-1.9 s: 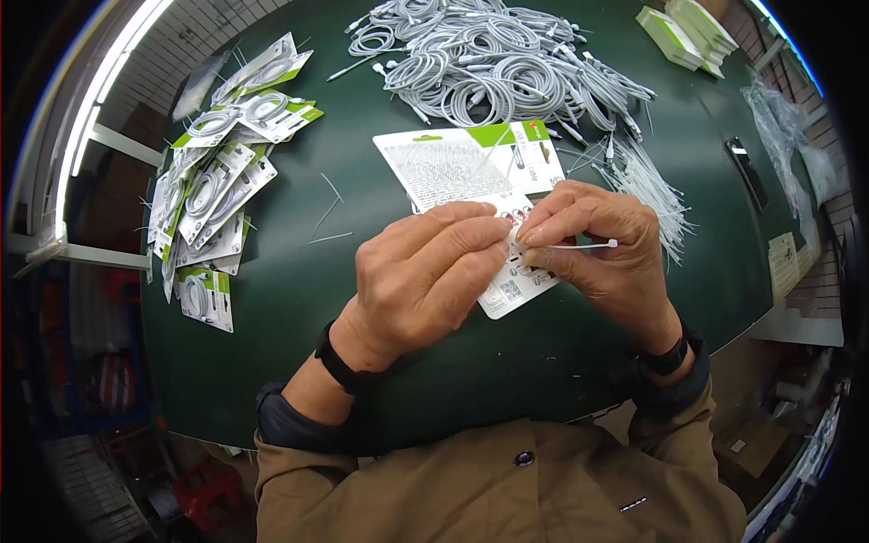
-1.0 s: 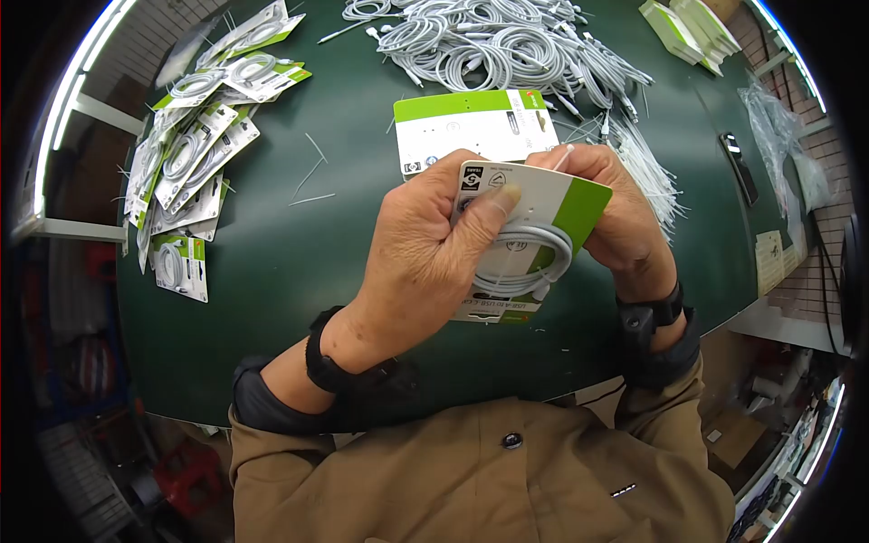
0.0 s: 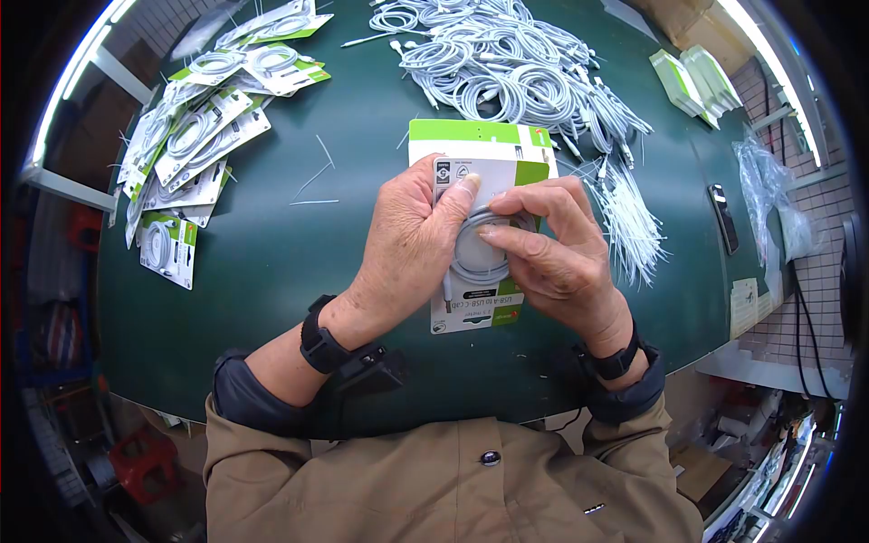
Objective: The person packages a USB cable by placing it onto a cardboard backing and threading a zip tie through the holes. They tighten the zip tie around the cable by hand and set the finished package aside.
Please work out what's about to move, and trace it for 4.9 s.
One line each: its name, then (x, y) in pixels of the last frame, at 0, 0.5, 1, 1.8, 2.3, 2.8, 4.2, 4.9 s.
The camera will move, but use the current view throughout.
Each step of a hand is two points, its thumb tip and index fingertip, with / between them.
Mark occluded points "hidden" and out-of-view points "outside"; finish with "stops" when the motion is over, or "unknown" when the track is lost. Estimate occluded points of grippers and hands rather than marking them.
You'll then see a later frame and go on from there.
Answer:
white and green cardboard backing card: (482, 242) (499, 243) (509, 228) (503, 228) (495, 217) (497, 219) (506, 247) (511, 241)
coiled white USB cable: (482, 246) (499, 254) (508, 239) (499, 239) (503, 223) (504, 225) (511, 251) (510, 252)
white zip tie: (545, 231) (532, 247) (538, 239) (528, 248) (512, 249) (511, 253) (535, 226) (529, 246)
left hand: (471, 178)/(491, 169) (510, 207)/(511, 175) (507, 210)/(507, 175) (503, 208)/(502, 176) (496, 197)/(493, 163) (498, 200)/(494, 165) (511, 227)/(510, 185) (513, 228)/(510, 182)
right hand: (509, 247)/(494, 231) (517, 235)/(526, 227) (535, 230)/(540, 217) (524, 230)/(533, 225) (504, 263)/(523, 262) (499, 277)/(523, 275) (544, 209)/(557, 201) (538, 255)/(534, 238)

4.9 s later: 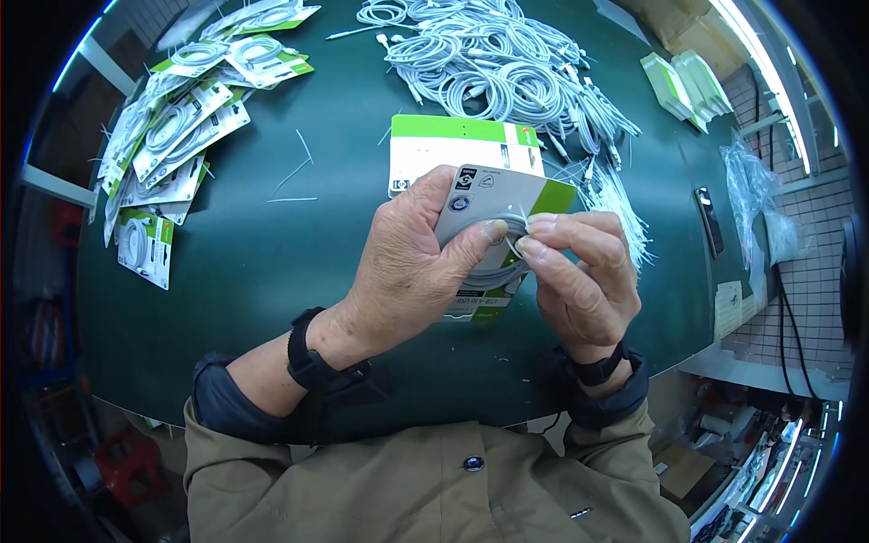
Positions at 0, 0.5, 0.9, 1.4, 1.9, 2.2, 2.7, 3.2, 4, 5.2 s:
white and green cardboard backing card: (496, 244) (492, 242) (493, 242) (493, 243) (490, 242) (491, 241) (499, 243) (516, 267) (517, 281) (462, 230)
coiled white USB cable: (494, 255) (495, 254) (496, 252) (494, 253) (492, 258) (493, 258) (502, 259) (517, 283) (517, 291) (468, 240)
white zip tie: (515, 250) (521, 248) (520, 248) (518, 249) (518, 249) (516, 247) (522, 239) (533, 272) (518, 262) hidden
left hand: (499, 231)/(496, 182) (499, 230)/(494, 180) (499, 227)/(491, 180) (500, 230)/(491, 184) (498, 231)/(493, 185) (495, 230)/(490, 185) (497, 236)/(498, 184) (507, 267)/(515, 212) (519, 271)/(518, 225) (482, 196)/(461, 166)
right hand: (523, 258)/(522, 243) (522, 242)/(535, 235) (519, 242)/(536, 236) (518, 241)/(531, 234) (514, 226)/(521, 213) (515, 229)/(518, 218) (587, 183)/(587, 161) (542, 228)/(524, 219) (535, 196)/(525, 202) (495, 226)/(507, 205)

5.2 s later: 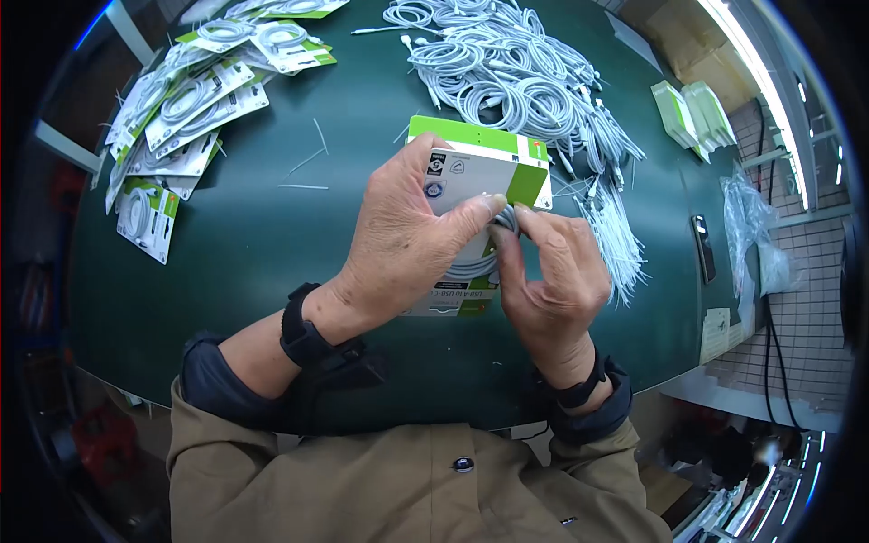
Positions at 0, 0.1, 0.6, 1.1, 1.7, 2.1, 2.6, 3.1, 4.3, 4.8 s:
white and green cardboard backing card: (475, 231) (473, 238) (457, 247) (494, 245) (459, 171) (468, 172) (487, 181) (502, 202) (509, 207) (516, 207)
coiled white USB cable: (479, 242) (478, 243) (470, 248) (485, 253) (464, 198) (469, 197) (489, 211) (502, 234) (505, 236) (509, 235)
white zip tie: hidden hidden (491, 219) (480, 228) (467, 239) (468, 238) (477, 252) hidden (498, 273) hidden
left hand: (498, 201)/(480, 170) (499, 203)/(481, 171) (484, 218)/(478, 169) (488, 235)/(497, 172) (450, 175)/(438, 130) (438, 171)/(469, 135) (457, 196)/(496, 159) (475, 213)/(516, 189) (483, 210)/(490, 200) (490, 236)/(491, 199)
right hand: (505, 231)/(520, 212) (504, 229)/(519, 214) (512, 220)/(560, 173) (521, 236)/(532, 177) (490, 246)/(489, 204) (490, 251)/(493, 212) (501, 241)/(511, 192) (510, 220)/(551, 176) (544, 212)/(561, 187) (542, 206)/(569, 186)

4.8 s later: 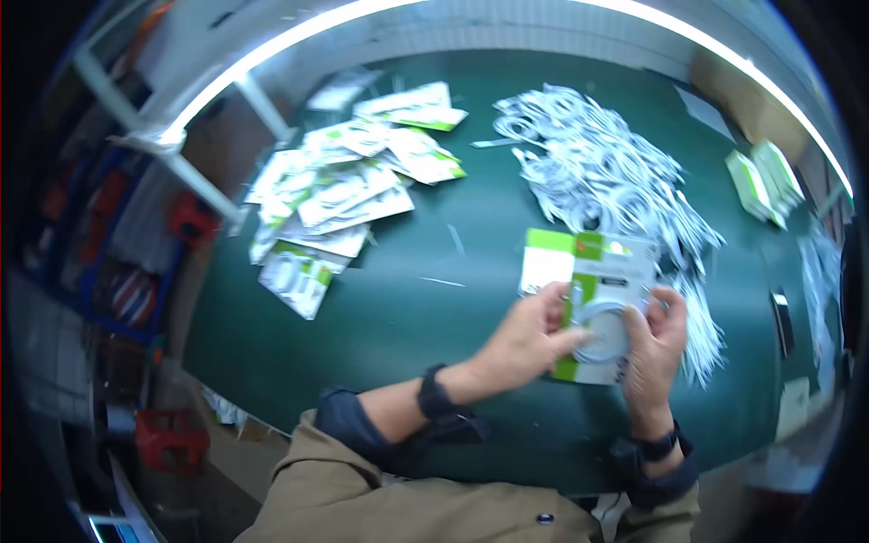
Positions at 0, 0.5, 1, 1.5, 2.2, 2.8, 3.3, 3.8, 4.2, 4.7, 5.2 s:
white and green cardboard backing card: (607, 308) (526, 217) hidden hidden hidden hidden hidden hidden hidden hidden hidden
coiled white USB cable: (602, 330) (531, 230) hidden hidden hidden hidden hidden hidden hidden hidden hidden
coiled white USB cable: hidden hidden (556, 172) (555, 177) (539, 188) (586, 352) (592, 335) (595, 353) (604, 335) (608, 300) (580, 324)
left hand: (587, 331)/(589, 302) (514, 237)/(515, 220) (443, 171)/(431, 156) (560, 199)/(551, 171) (540, 165)/(541, 182) (594, 353)/(599, 346) (585, 341)/(555, 325) (597, 368)/(573, 358) (587, 339)/(589, 328) (580, 297)/(596, 283) (547, 272)/(583, 277)
right hand: (627, 306)/(649, 287) (623, 304)/(638, 277) (576, 340)/(575, 332) (577, 340)/(577, 336) (595, 328)/(594, 321) (629, 315)/(594, 325) (643, 309)/(598, 324) (633, 310)/(602, 333) (634, 317)/(623, 348) (640, 301)/(617, 314) (624, 304)/(590, 299)

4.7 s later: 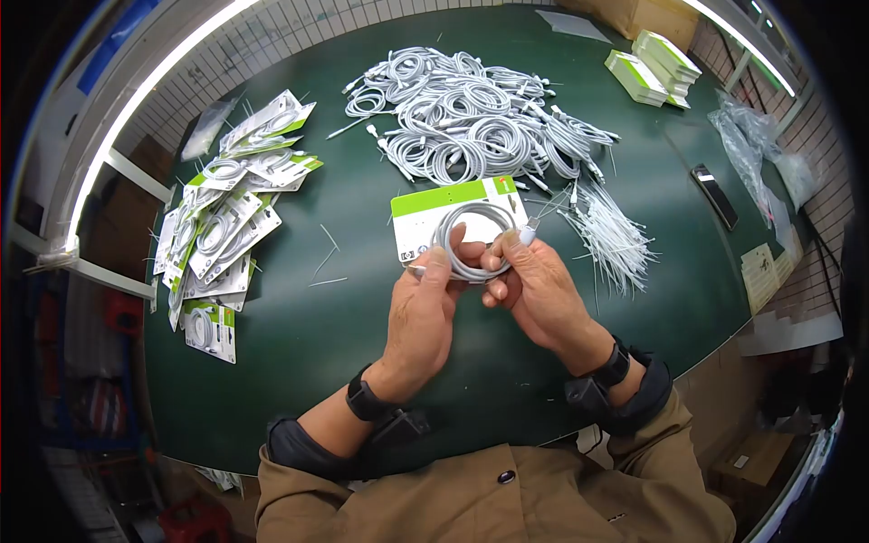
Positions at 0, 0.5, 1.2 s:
coiled white USB cable: (475, 242) (457, 275) (457, 269)
left hand: (439, 250)/(461, 228) (400, 237)/(447, 227) (412, 234)/(445, 229)
right hand: (514, 230)/(494, 252) (498, 238)/(463, 246) (478, 262)/(477, 227)

